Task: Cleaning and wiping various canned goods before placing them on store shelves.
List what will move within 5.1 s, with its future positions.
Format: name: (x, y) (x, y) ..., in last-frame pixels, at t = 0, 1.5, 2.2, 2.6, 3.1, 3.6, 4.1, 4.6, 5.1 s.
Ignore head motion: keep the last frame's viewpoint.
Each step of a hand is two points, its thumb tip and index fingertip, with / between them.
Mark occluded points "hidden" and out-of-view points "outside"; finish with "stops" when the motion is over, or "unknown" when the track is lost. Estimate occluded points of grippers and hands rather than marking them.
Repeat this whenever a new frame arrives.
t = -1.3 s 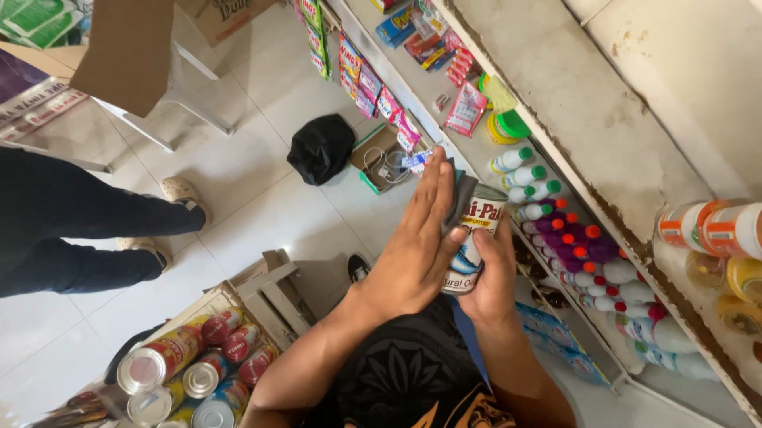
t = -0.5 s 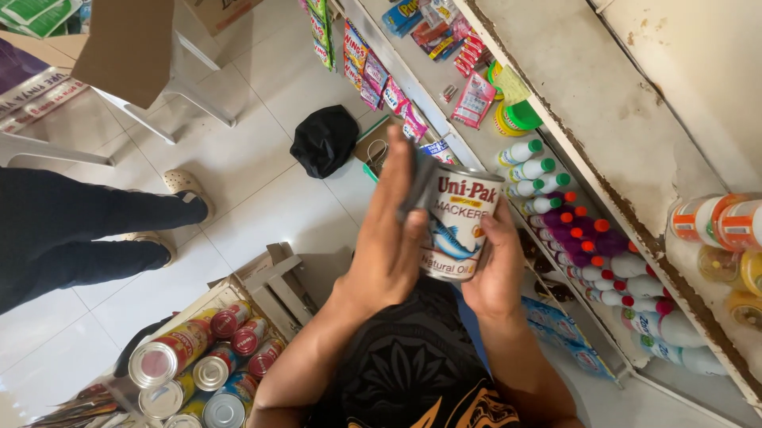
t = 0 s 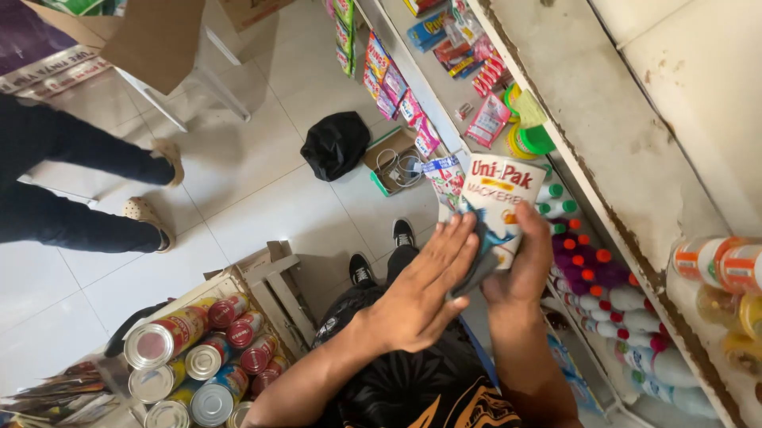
white Uni-Pak mackerel can: (498, 208) (424, 227) (435, 243) (458, 210) (465, 243) (511, 219) (474, 230) (492, 241) (488, 251)
gray and blue wiping cloth: (479, 254) (399, 227) (369, 208) (456, 262) (423, 195) (475, 260) (456, 192) (479, 221) (458, 186)
left hand: (472, 299)/(479, 237) (410, 257)/(389, 195) (372, 243)/(357, 180) (461, 299)/(450, 240) (418, 223)/(419, 159) (463, 293)/(482, 241) (446, 220)/(461, 156) (467, 247)/(488, 189) (452, 211)/(467, 150)
right hand: (533, 205)/(510, 191) (423, 227)/(425, 182) (442, 240)/(448, 198) (469, 219)/(471, 188) (493, 235)/(496, 200) (537, 226)/(543, 202) (489, 221)/(486, 196) (519, 240)/(510, 217) (527, 249)/(505, 227)

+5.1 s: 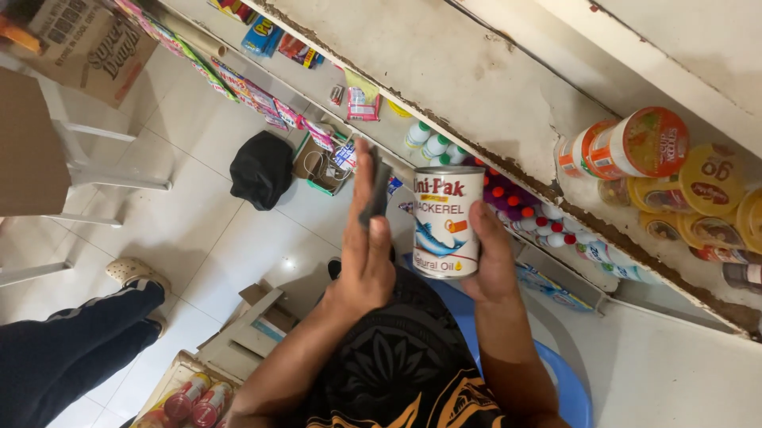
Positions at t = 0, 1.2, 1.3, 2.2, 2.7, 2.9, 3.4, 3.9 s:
white Uni-Pak mackerel can: (446, 222) (586, 289) (602, 299) (551, 217) (411, 125) (367, 132) (267, 143) (242, 146)
gray and blue wiping cloth: (377, 190) (601, 247) (629, 271) (559, 185) (368, 109) (309, 117) (189, 138) (155, 168)
left hand: (384, 217)/(368, 151) (593, 270)/(617, 215) (616, 296)/(645, 237) (547, 209)/(567, 158) (376, 130)/(360, 75) (316, 136)/(300, 90) (220, 165)/(161, 115) (174, 182)/(132, 139)
right hand: (477, 203)/(450, 191) (649, 311)/(627, 273) (665, 324)/(645, 284) (550, 227)/(572, 201) (431, 116)/(419, 92) (372, 136)/(365, 107) (258, 143)/(251, 100) (251, 136)/(228, 92)

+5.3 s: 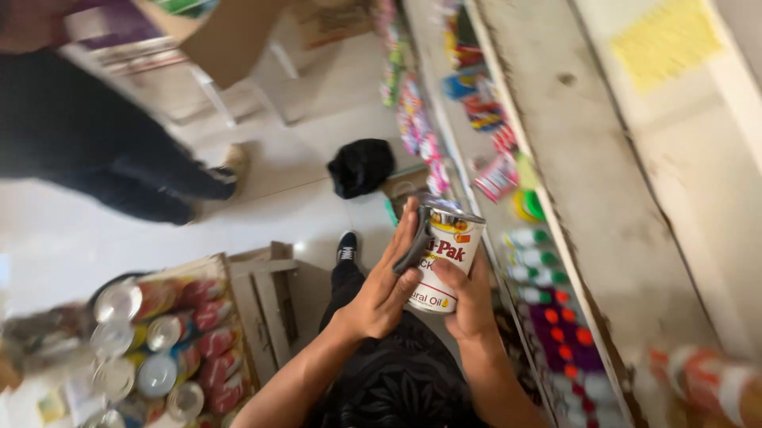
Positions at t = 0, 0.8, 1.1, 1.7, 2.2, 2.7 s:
white Uni-Pak mackerel can: (445, 258) (513, 268) (489, 271) (540, 368) outside outside
gray and blue wiping cloth: (416, 240) (478, 229) (495, 239) (536, 311) (597, 401) outside
left hand: (418, 270)/(417, 210) (468, 258)/(497, 199) (474, 265)/(511, 215) (519, 323)/(565, 292) (571, 399)/(587, 419) (615, 405)/(579, 419)
right hand: (436, 261)/(448, 227) (511, 284)/(535, 246) (481, 274)/(498, 264) (532, 378)/(559, 372) outside outside

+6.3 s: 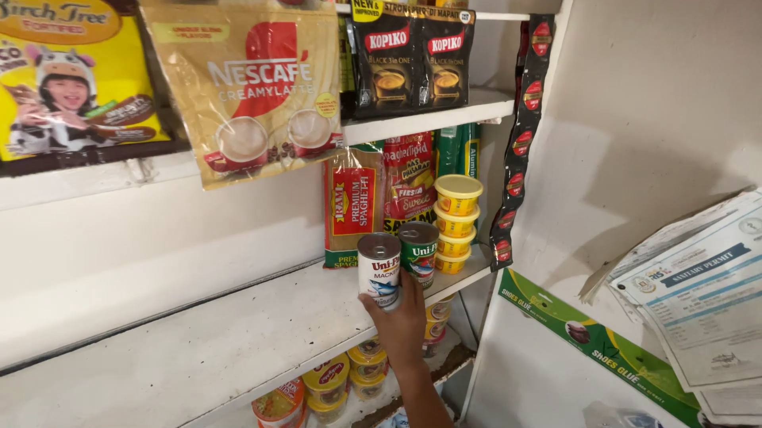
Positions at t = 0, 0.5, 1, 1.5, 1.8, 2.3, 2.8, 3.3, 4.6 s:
white Uni-Pak mackerel can: (380, 271) (375, 261) (421, 257) hidden hidden hidden hidden hidden hidden
right hand: (363, 297)/(397, 270) (359, 287)/(398, 262) outside outside unknown

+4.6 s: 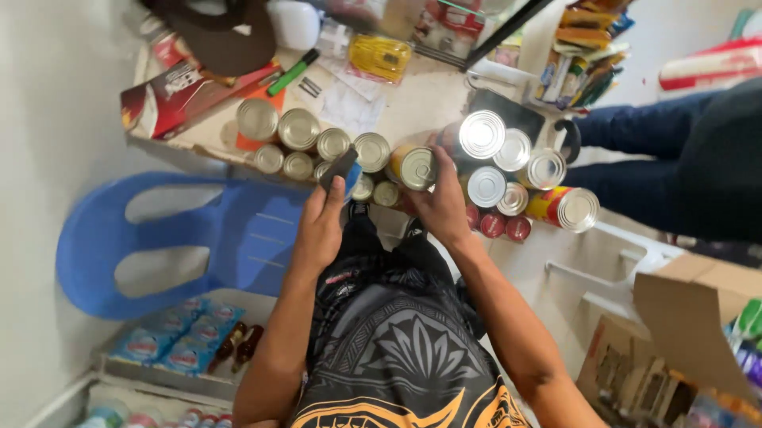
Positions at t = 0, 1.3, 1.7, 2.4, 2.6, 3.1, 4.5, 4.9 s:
gray and blue wiping cloth: (342, 174) outside outside outside outside outside outside outside
yellow Argentina can: (412, 166) outside outside outside outside outside outside outside
left hand: (351, 182)/(362, 181) outside outside outside outside outside outside outside
right hand: (402, 193)/(435, 151) outside outside outside outside outside outside outside

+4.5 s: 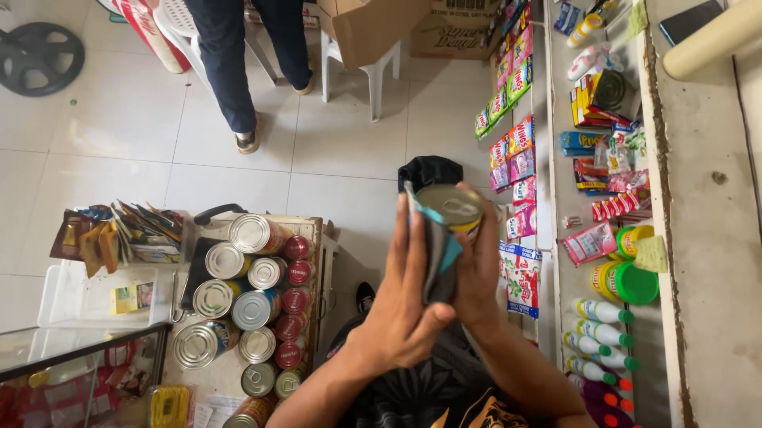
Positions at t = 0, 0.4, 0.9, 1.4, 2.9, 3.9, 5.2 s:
gray and blue wiping cloth: (436, 247) (453, 259) (461, 256) (445, 248) (424, 237) (286, 408) outside
yellow Argentina can: (451, 220) (480, 227) (488, 225) (481, 230) (466, 238) (334, 407) outside
left hand: (443, 302)/(416, 212) (453, 300)/(432, 221) (458, 296)/(441, 213) (452, 279)/(436, 207) (447, 273)/(426, 206) outside/(290, 364) outside
right hand: (462, 234)/(462, 191) (508, 240)/(498, 188) (516, 237)/(510, 188) (506, 238)/(500, 186) (488, 243)/(490, 186) outside/(309, 340) outside

